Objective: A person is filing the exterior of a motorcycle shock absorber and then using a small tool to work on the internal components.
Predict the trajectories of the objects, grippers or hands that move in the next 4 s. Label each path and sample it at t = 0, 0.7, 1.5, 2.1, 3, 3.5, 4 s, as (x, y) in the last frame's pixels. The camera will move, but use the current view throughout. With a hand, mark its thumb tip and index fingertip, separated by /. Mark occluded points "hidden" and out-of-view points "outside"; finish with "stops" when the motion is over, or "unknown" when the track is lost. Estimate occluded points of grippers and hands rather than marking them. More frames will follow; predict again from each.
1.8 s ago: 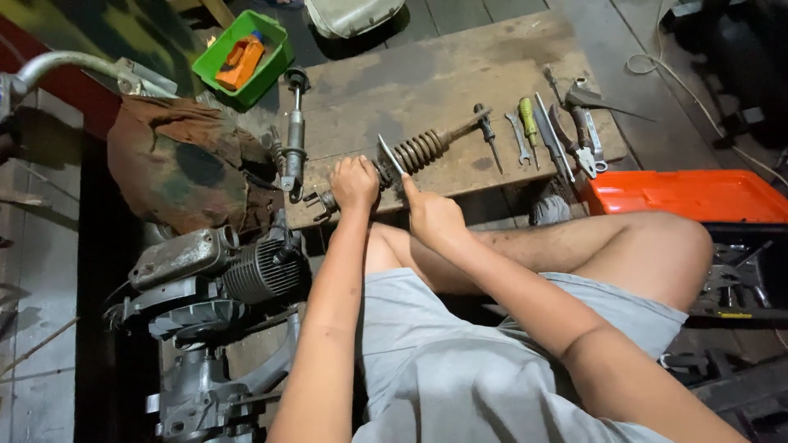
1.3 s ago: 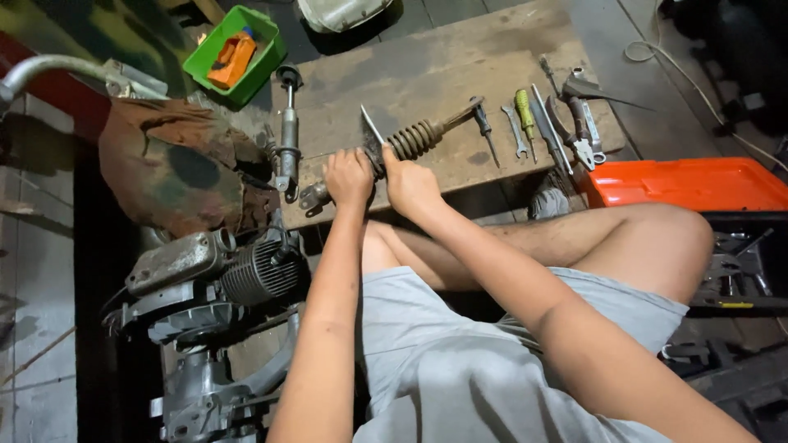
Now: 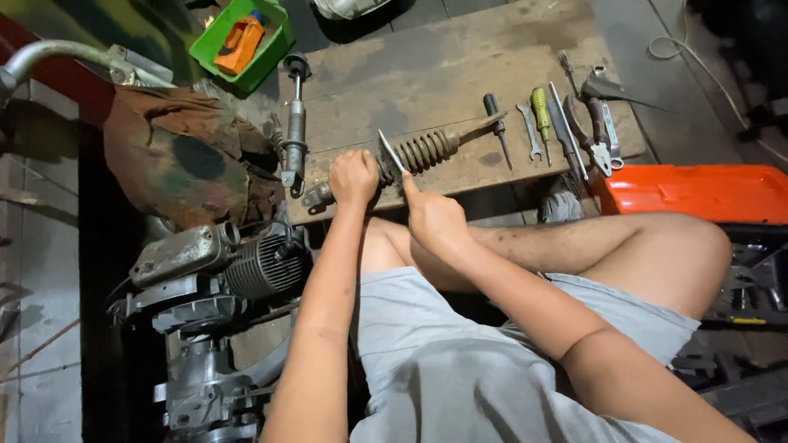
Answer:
right hand: (420, 206)/(409, 174) (412, 188)/(403, 160) (420, 204)/(412, 170) (424, 208)/(414, 175) (415, 187)/(407, 158) (423, 201)/(414, 170) (430, 214)/(422, 183)

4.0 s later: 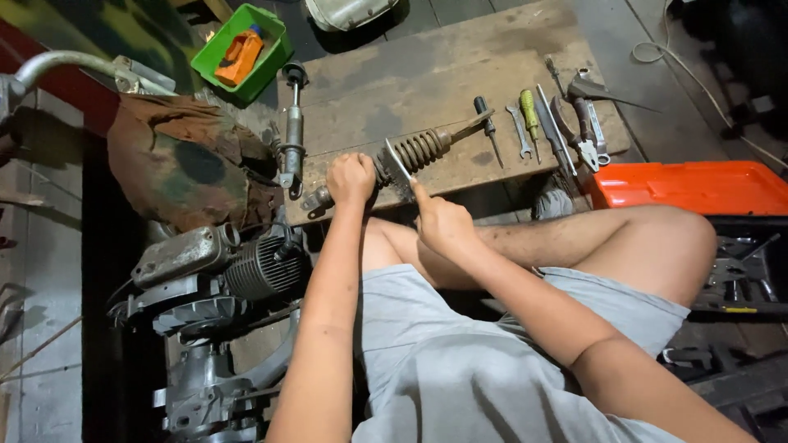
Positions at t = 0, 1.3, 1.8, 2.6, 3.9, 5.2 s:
metal wire brush: (404, 170) (403, 162) (404, 162) (410, 155) (397, 152) (394, 142)
right hand: (427, 214)/(417, 184) (426, 200)/(420, 179) (432, 203)/(423, 175) (440, 194)/(425, 169) (426, 182)/(410, 162) (421, 182)/(405, 154)

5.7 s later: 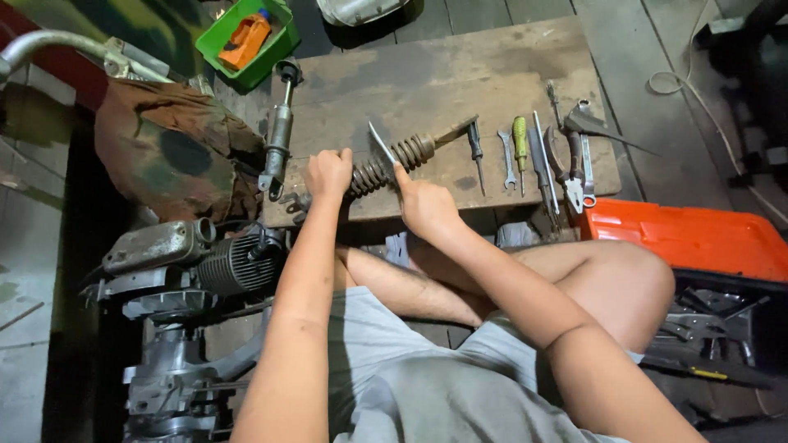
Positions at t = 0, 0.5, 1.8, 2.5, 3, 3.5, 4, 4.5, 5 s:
right hand: (410, 194)/(400, 165) (415, 202)/(402, 173) (411, 203)/(397, 173) (410, 199)/(396, 171) (413, 202)/(401, 170) (413, 199)/(401, 169) (418, 184)/(411, 162) (414, 182)/(420, 185) (409, 183)/(417, 185)

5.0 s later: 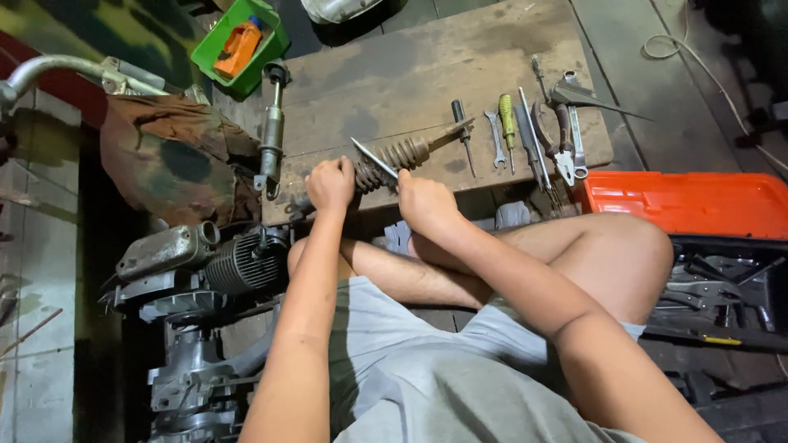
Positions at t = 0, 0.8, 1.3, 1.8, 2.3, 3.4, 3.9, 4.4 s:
right hand: (400, 186)/(409, 188) (397, 188)/(405, 189) (411, 188)/(406, 168) (407, 196)/(390, 166) (404, 191)/(385, 161) (405, 199)/(387, 172) (410, 201)/(391, 170) (411, 203)/(393, 175)

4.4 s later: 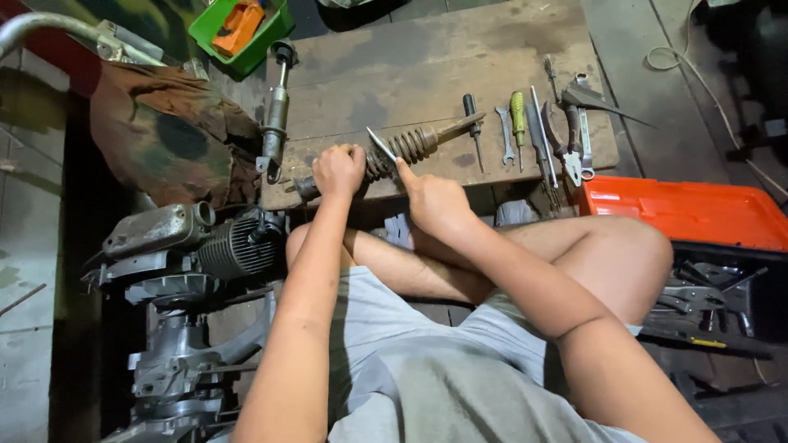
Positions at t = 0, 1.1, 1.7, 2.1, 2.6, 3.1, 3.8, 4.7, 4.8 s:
metal wire brush: (389, 151) (388, 150) (388, 146) (389, 144) (388, 140) (391, 153) (385, 117) (391, 125) (395, 144)
right hand: (419, 188)/(402, 159) (419, 190)/(402, 159) (419, 190)/(401, 156) (420, 190)/(403, 155) (416, 179)/(400, 147) (421, 189)/(404, 160) (404, 158)/(395, 123) (410, 169)/(402, 136) (418, 193)/(408, 156)

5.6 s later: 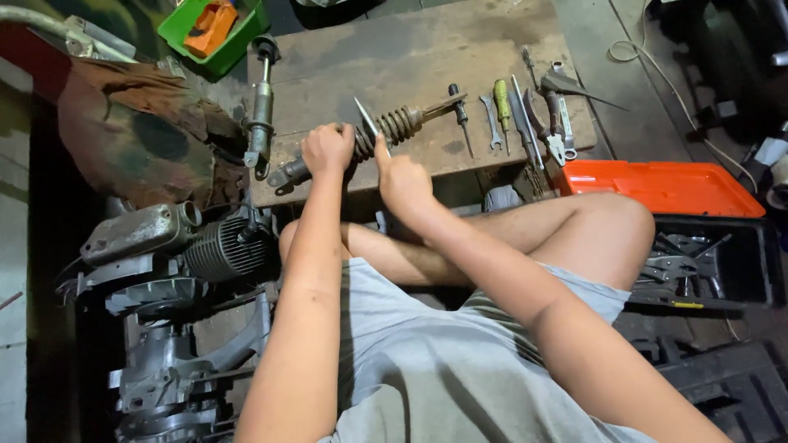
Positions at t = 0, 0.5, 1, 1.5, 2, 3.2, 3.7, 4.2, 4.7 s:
metal wire brush: (371, 126) (369, 112) (379, 140) (386, 141) (373, 109) (374, 108) (387, 143) (375, 116) (378, 127)
right hand: (391, 167)/(381, 135) (390, 144)/(382, 121) (398, 186)/(391, 152) (406, 190)/(398, 152) (392, 155)/(386, 122) (391, 151)/(384, 118) (405, 193)/(399, 157) (395, 160)/(387, 126) (401, 174)/(391, 137)

